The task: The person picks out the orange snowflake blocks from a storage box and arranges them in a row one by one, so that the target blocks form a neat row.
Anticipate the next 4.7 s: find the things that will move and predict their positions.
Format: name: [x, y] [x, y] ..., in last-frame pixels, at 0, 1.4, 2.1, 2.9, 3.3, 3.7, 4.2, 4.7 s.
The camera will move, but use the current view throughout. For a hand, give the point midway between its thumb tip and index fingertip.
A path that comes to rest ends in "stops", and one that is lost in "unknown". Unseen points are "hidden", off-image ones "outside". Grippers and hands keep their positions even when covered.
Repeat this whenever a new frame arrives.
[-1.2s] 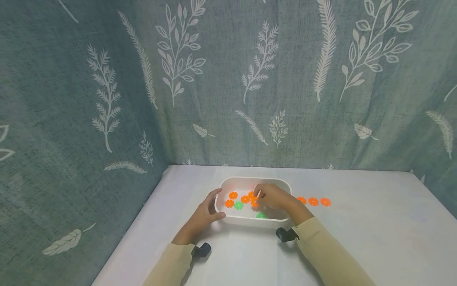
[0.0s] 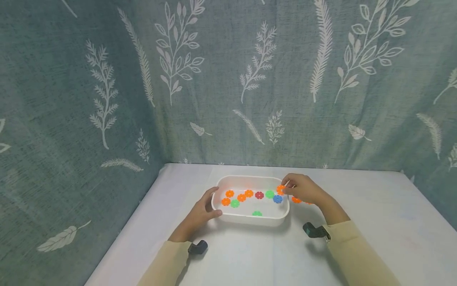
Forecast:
orange snowflake block: [281, 190] [320, 197] [331, 201] stops
right hand: [276, 188] [314, 197] [326, 200] [328, 199] [328, 199] [328, 200] [326, 196] [307, 188]

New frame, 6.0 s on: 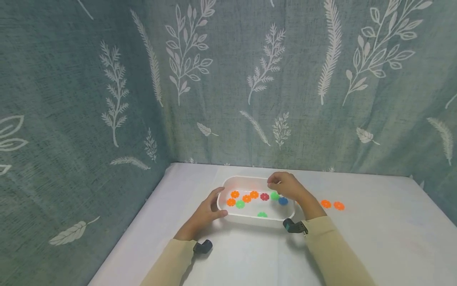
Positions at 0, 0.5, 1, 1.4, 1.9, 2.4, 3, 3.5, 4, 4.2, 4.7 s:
orange snowflake block: [254, 195] [254, 195] [254, 194] [256, 199] [259, 201] [261, 199] [261, 194] [270, 190] [281, 188] [286, 189] [299, 189]
right hand: [262, 184] [249, 191] [250, 198] [252, 202] [253, 202] [253, 200] [253, 196] [260, 191] [272, 189] [276, 189] [288, 189]

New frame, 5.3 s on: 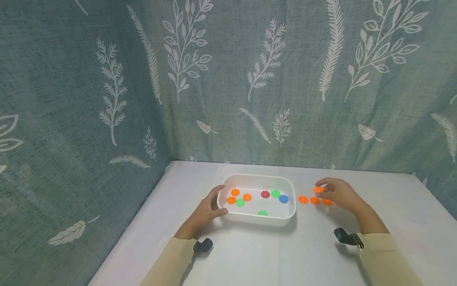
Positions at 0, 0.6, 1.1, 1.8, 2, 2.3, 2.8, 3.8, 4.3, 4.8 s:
orange snowflake block: [318, 190] [340, 196] [351, 200] [354, 202] stops
right hand: [309, 191] [330, 197] [341, 200] [346, 203] [345, 203] [345, 202] [341, 194] [273, 179] [251, 187] [243, 200]

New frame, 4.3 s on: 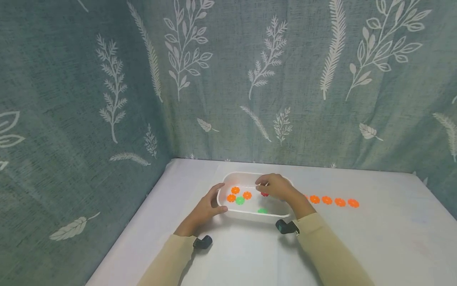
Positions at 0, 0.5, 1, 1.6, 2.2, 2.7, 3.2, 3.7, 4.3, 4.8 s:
orange snowflake block: [247, 195] [247, 196] [253, 201] [255, 202] [257, 200] [259, 195] [276, 187] [297, 187] [328, 193] [347, 196]
right hand: [251, 186] [243, 198] [249, 202] [250, 202] [251, 200] [254, 195] [270, 188] [291, 187] [322, 193] [342, 196]

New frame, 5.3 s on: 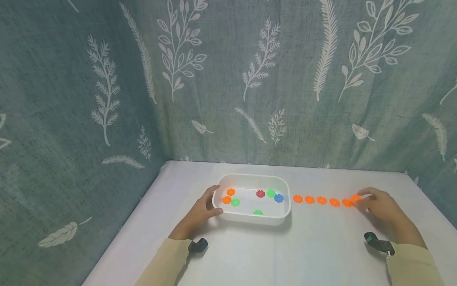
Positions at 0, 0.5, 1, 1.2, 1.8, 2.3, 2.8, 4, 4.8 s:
right hand: [351, 198] [355, 200] [355, 202] [355, 202] [356, 203] [356, 201] [319, 190] [226, 196] [230, 207]

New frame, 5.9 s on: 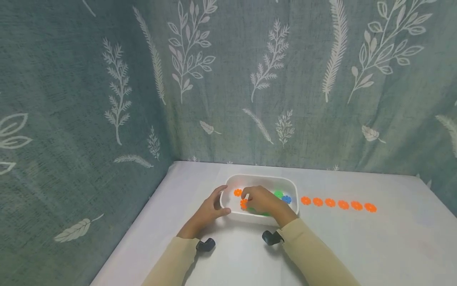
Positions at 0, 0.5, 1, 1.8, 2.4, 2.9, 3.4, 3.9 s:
orange snowflake block: [244, 204] [258, 199] [274, 194] [300, 192] [323, 193] [344, 196] [366, 197] [380, 203]
right hand: [238, 203] [252, 198] [268, 193] [294, 191] [316, 193] [337, 196] [359, 196] [373, 201]

